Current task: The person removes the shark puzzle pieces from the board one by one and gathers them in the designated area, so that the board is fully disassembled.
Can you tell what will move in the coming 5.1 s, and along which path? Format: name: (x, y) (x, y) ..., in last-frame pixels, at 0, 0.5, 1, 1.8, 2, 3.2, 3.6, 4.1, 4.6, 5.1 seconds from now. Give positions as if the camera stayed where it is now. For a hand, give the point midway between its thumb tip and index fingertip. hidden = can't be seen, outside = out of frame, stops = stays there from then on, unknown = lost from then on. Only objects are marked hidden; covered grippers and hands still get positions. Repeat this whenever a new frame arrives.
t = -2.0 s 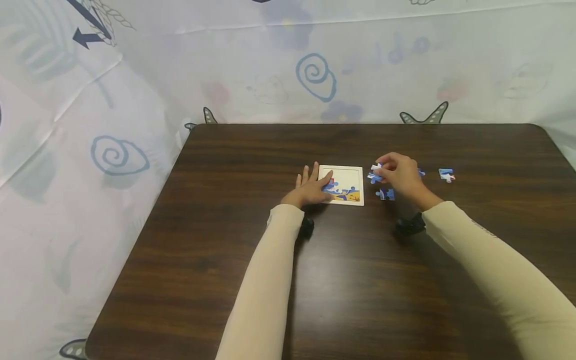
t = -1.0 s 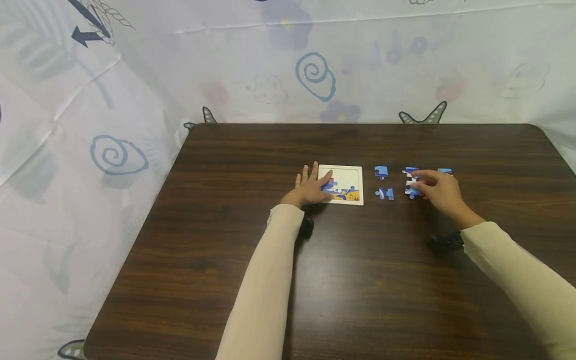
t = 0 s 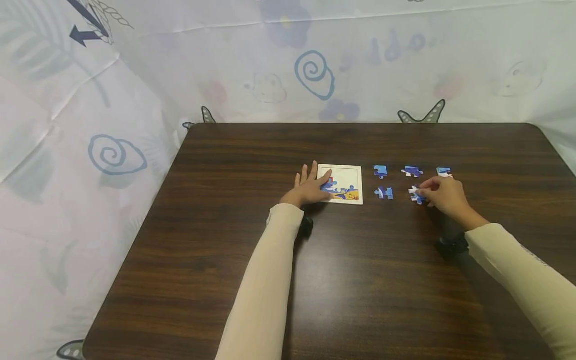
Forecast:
blue and red puzzle piece: (329, 184) (329, 184) (329, 184) (329, 184) (327, 184) (326, 183) (327, 181) (334, 179) (355, 178) (389, 175)
right hand: (411, 191) (411, 190) (386, 172) (328, 176) (323, 179) (319, 181) (323, 178) (327, 175) (348, 174) (386, 172)

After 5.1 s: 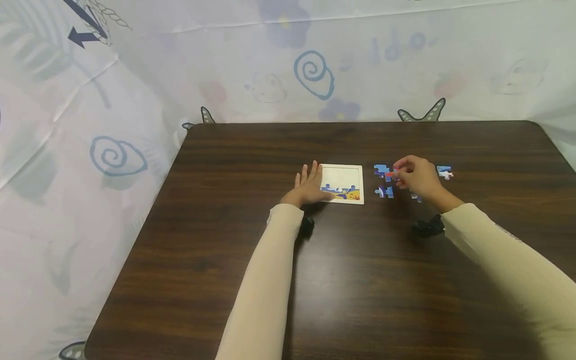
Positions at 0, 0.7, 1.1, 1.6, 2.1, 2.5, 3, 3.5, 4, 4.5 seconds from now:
blue and red puzzle piece: (389, 175) (450, 189) stops
right hand: (386, 171) (443, 184) (446, 189) (446, 191) (449, 185) (433, 170) (384, 171) (348, 186) (343, 191) (343, 191)

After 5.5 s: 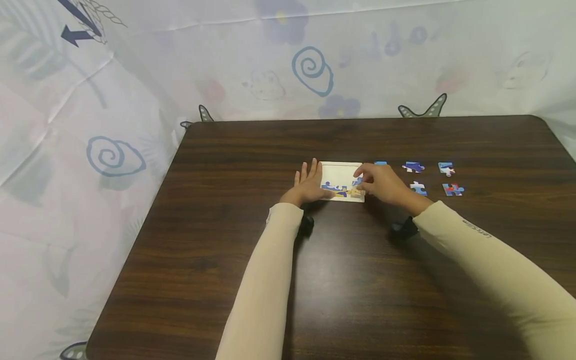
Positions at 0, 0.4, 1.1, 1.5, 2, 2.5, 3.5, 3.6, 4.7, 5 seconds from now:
yellow-orange and blue corner puzzle piece: (357, 188) (380, 193) (393, 216) stops
right hand: (350, 183) (373, 190) (387, 211) (384, 212) (381, 216) (382, 213) (351, 186) (342, 188) (331, 190) (331, 191)

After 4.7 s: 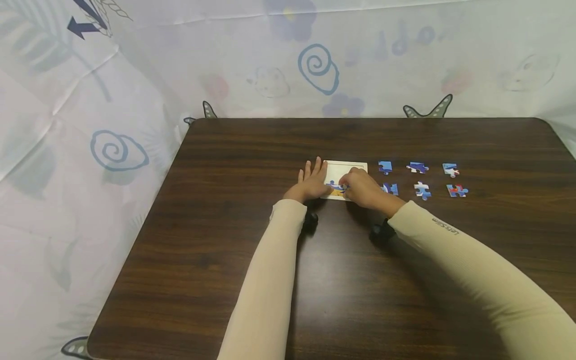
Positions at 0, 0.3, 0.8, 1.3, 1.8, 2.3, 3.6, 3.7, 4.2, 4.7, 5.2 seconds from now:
blue, white and yellow edge puzzle piece: (344, 190) (344, 190) (343, 189) (342, 189) (343, 187) (351, 189) (433, 214) stops
right hand: (335, 189) (335, 190) (336, 191) (335, 188) (335, 187) (344, 184) (426, 211) (426, 212) (424, 214) (426, 209) (421, 186)

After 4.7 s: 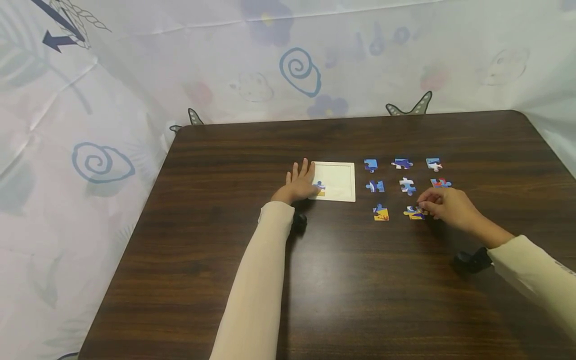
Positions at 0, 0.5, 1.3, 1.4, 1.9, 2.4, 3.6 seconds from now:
right hand: (410, 204) (405, 182) (328, 178) (322, 180) (311, 188) (312, 187) (312, 180)

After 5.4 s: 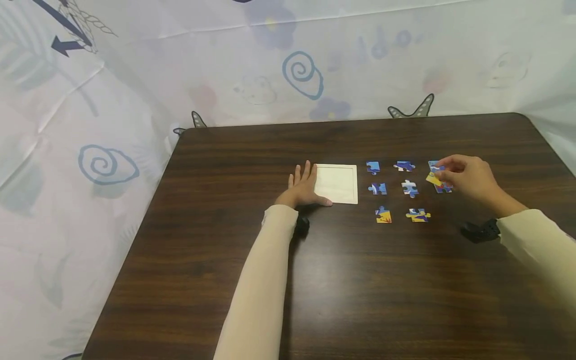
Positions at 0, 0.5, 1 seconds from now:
light blue and yellow corner puzzle piece: (436, 175) (459, 200) (454, 208)
right hand: (427, 171) (448, 194) (446, 204)

